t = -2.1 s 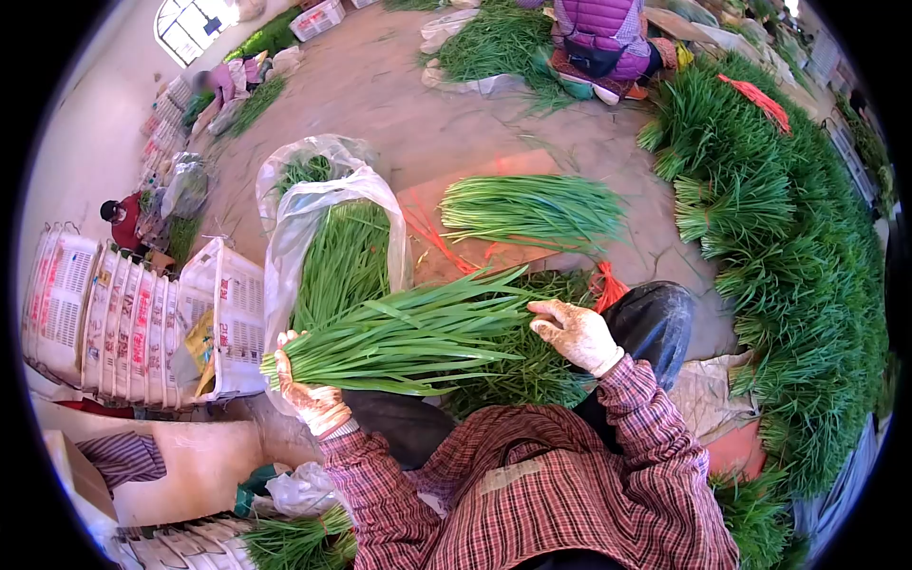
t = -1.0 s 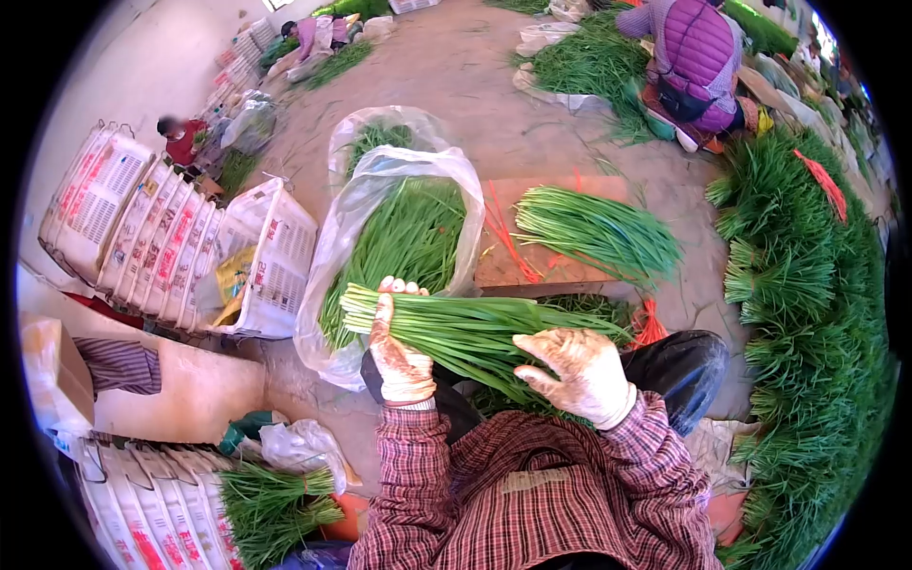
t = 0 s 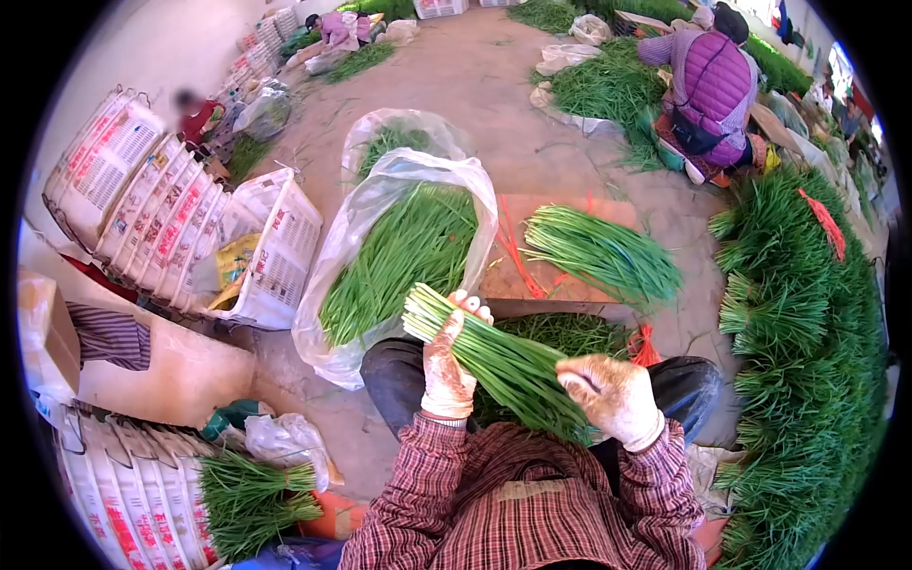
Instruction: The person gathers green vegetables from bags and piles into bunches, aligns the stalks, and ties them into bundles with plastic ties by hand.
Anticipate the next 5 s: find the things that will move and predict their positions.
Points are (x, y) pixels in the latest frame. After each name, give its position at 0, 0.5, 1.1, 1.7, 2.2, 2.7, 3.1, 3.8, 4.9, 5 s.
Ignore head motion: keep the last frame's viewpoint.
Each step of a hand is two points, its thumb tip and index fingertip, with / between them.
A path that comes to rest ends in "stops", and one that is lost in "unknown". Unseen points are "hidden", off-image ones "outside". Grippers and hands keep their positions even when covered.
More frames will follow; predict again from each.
handful of green chives: (499, 359) (513, 374) (514, 374) (513, 379) (513, 384) (513, 393) (517, 397) (521, 405) (533, 408) (534, 409)
left hand: (459, 314)/(461, 296) (495, 335)/(498, 303) (489, 341)/(490, 319) (485, 349)/(503, 314) (503, 357)/(506, 321) (495, 365)/(497, 316) (503, 360)/(504, 321) (512, 369)/(521, 331) (517, 371)/(524, 345) (516, 372)/(521, 346)
right hand: (562, 386)/(566, 367) (530, 372)/(532, 360) (534, 364)/(536, 358) (532, 368)/(530, 369) (531, 372)/(524, 376) (524, 387)/(519, 389) (527, 386)/(534, 360) (526, 375)/(532, 364) (515, 352)/(501, 325) (512, 352)/(498, 328)

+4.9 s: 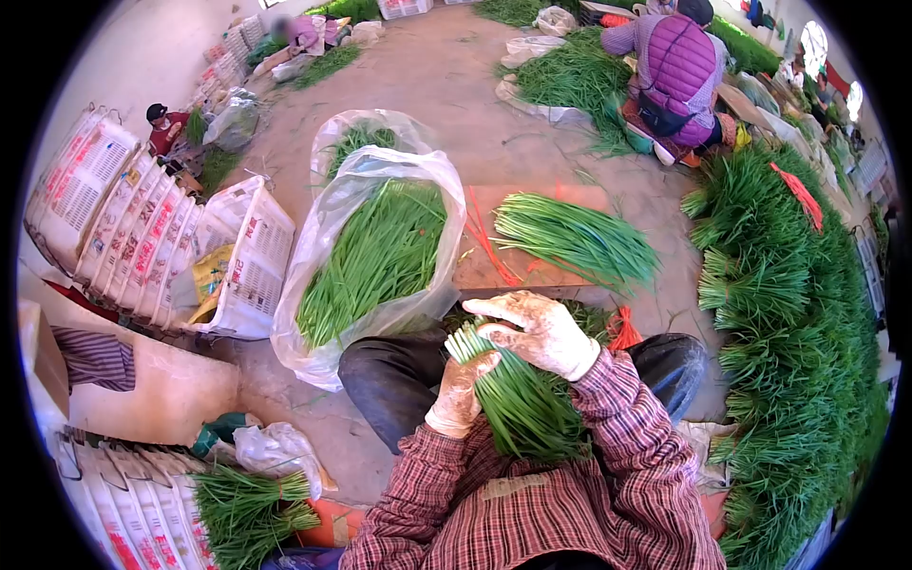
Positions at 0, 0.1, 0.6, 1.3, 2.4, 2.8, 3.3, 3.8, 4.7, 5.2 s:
handful of green chives: (513, 392) (515, 393) (505, 391) (501, 386) (443, 350) (446, 346) (426, 340) (425, 333) (523, 329) (546, 340)
left hand: (493, 356)/(498, 329) (493, 357)/(496, 331) (488, 344)/(493, 324) (476, 340)/(482, 321) (373, 307)/(380, 284) (379, 302)/(383, 279) (330, 301)/(337, 283) (321, 308)/(326, 293) (531, 317)/(500, 280) (527, 318)/(512, 291)
right hand: (489, 336)/(473, 309) (486, 336)/(470, 313) (512, 377)/(509, 353) (519, 370)/(522, 363) (558, 368)/(562, 362) (512, 375)/(501, 352) (566, 382)/(568, 360) (558, 389)/(559, 378) (507, 358)/(513, 314) (541, 370)/(516, 330)

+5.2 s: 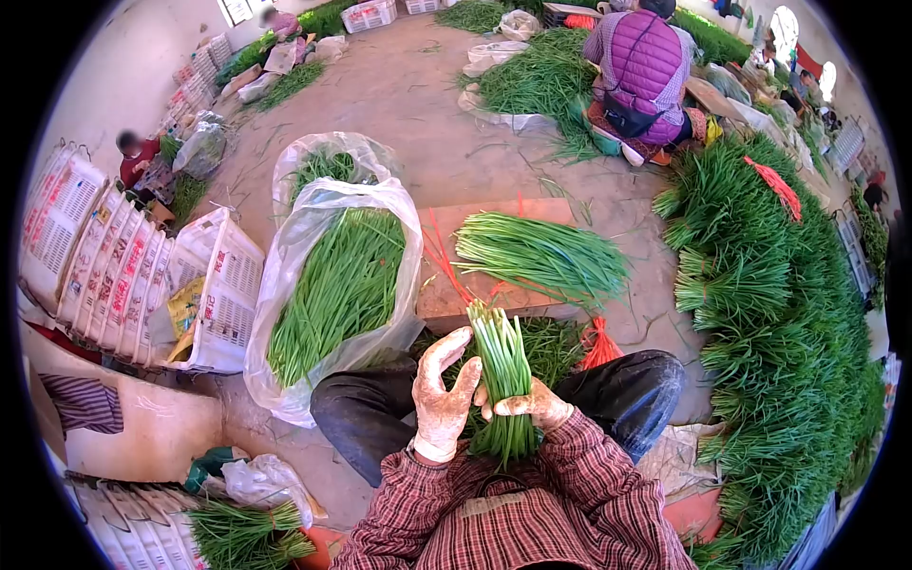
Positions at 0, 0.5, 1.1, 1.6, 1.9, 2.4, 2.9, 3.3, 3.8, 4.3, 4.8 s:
handful of green chives: (504, 378) (513, 377) (568, 244) (528, 234) hidden hidden hidden hidden hidden hidden hidden
large bunch of green chives: (540, 254) (540, 254) (540, 254) (540, 254) (530, 261) (526, 269) (527, 276) stops
left hand: (479, 363)/(462, 335) (460, 362)/(455, 351) (450, 331)/(446, 320) (483, 292)/(482, 294) (492, 274)/(493, 282) (491, 261)/(491, 280) (490, 254)/(489, 276) (486, 249)/(487, 272) (479, 220)/(475, 204) (486, 230)/(486, 223) (464, 209)/(461, 210)
right hand: (498, 411)/(474, 368) (515, 409)/(478, 371) (568, 278)/(572, 236) (524, 254)/(511, 223) (507, 268)/(502, 222) (519, 215)/(523, 203) (508, 225)/(517, 217) (506, 273)/(517, 225) stops

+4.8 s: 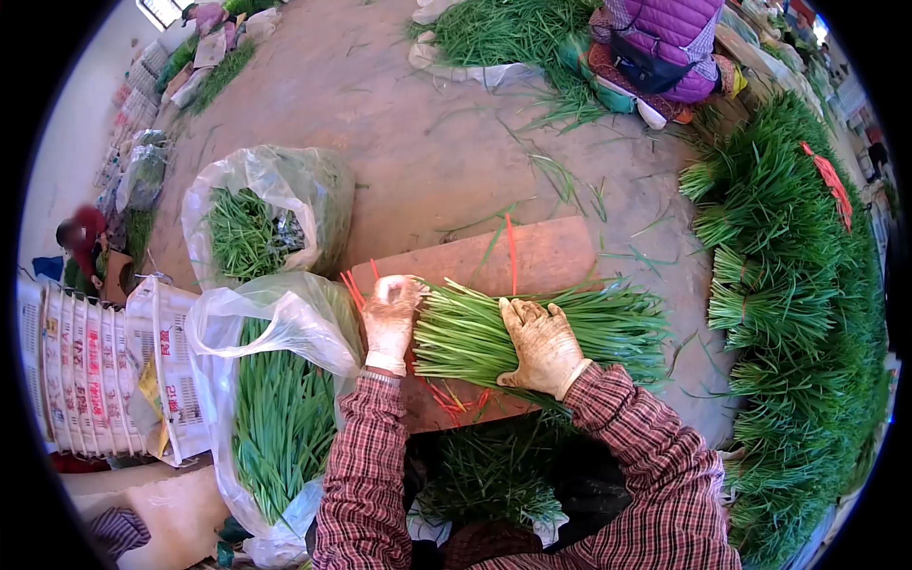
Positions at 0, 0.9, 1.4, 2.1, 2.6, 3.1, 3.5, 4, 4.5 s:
thin chive leaf: hidden hidden (473, 252) (406, 270) (492, 521) hidden hidden hidden hidden
left hand: (418, 283)/(413, 281) (458, 309)/(442, 292) (471, 268)/(462, 265) (375, 236)/(364, 242) (484, 477)/(479, 466) (446, 375)/(425, 359) (411, 313)/(408, 292) (422, 295)/(411, 293) (401, 291)/(394, 292)

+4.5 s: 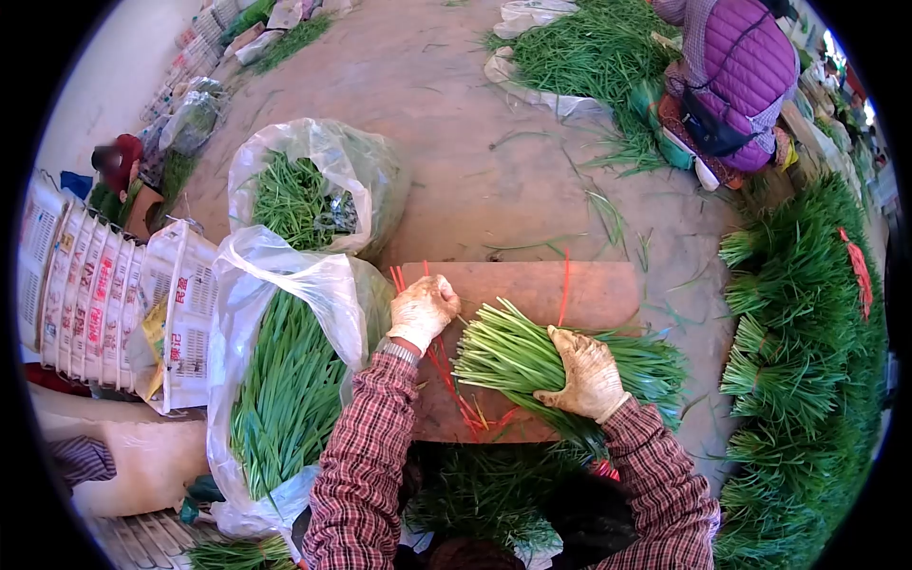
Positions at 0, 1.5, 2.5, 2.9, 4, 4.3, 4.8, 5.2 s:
red plastic tie: (564, 289) (564, 289) (564, 289) (564, 289) (564, 289) (564, 289) (505, 401) (508, 394)
single chive leaf: hidden hidden (363, 101) (554, 277) hidden hidden hidden hidden
left hand: (451, 299)/(444, 298) (455, 326)/(451, 324) (289, 118)/(290, 119) (505, 269)/(502, 266) (466, 292)/(466, 282) (524, 441)/(507, 425) (505, 411)/(498, 411) (514, 403)/(506, 396)
right hand: (540, 394)/(555, 327) (545, 393)/(557, 329) (546, 394)/(557, 332) (545, 394)/(556, 333) (543, 387)/(558, 322) (544, 385)/(559, 321) (543, 388)/(560, 322) (568, 351)/(583, 308)

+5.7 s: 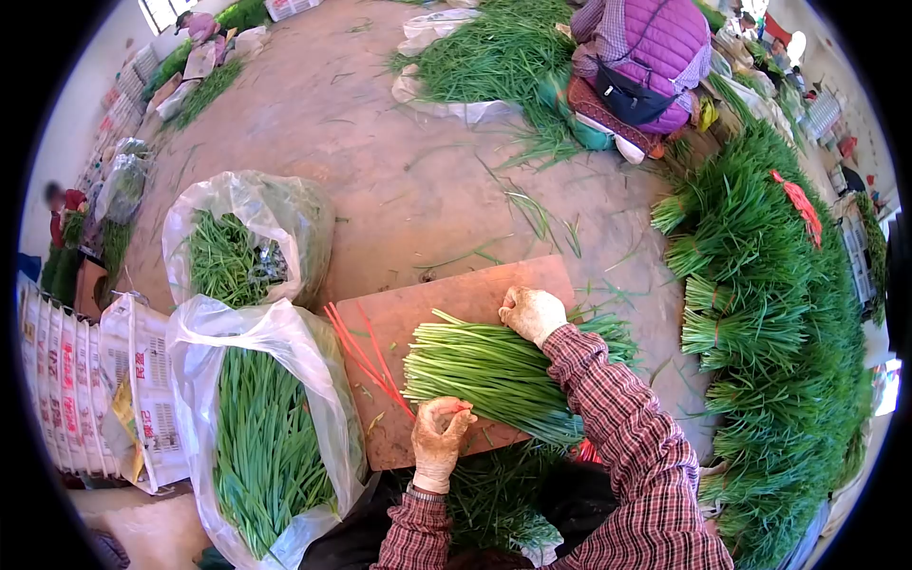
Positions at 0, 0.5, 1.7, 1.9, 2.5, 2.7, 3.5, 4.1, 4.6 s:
red plastic tie: (467, 410) (477, 300) (484, 376) (485, 375) (480, 377) (477, 380) stops
left hand: (464, 411)/(455, 405) (482, 428)/(482, 421) (484, 393)/(470, 379) (483, 394)/(470, 379) (480, 382)/(471, 369) (478, 390)/(468, 376) (477, 391)/(467, 377) (476, 379)/(467, 374) (477, 380)/(464, 376)
right hand: (503, 313)/(511, 310) (482, 314)/(484, 307) (501, 361)/(491, 350) (502, 361)/(490, 351) (492, 369)/(488, 360) (494, 371)/(488, 364) (498, 374)/(484, 362) (492, 387)/(473, 364) (487, 385)/(484, 372)

